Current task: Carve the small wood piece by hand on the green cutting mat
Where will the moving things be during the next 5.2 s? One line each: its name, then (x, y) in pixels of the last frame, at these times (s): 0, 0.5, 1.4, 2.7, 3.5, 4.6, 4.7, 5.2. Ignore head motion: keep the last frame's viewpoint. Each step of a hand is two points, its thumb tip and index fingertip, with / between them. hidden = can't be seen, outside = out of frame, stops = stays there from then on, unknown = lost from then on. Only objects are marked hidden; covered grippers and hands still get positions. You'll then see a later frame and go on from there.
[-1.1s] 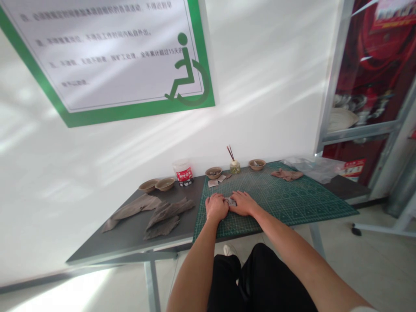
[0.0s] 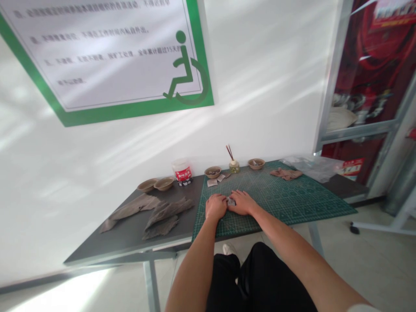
small wood piece: (228, 199) (224, 200) (225, 200) (225, 200) (220, 198) (214, 197) (215, 197) (224, 199)
left hand: (226, 200)/(227, 200) (223, 200)/(223, 200) (224, 200)/(225, 199) (225, 200)/(225, 201) (219, 197)/(218, 199) (214, 196)/(214, 197) (216, 196)/(215, 197) (224, 199)/(224, 199)

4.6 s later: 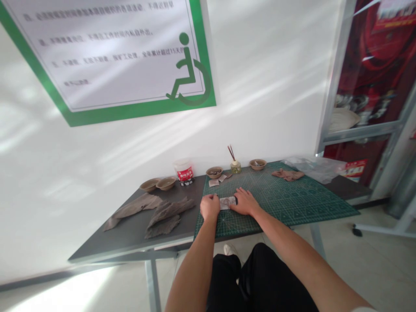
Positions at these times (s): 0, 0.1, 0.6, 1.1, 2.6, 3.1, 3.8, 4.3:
small wood piece: (215, 197) (216, 197) (225, 199) stops
left hand: (216, 196)/(215, 197) (218, 196)/(217, 198) (225, 199)/(225, 199) stops

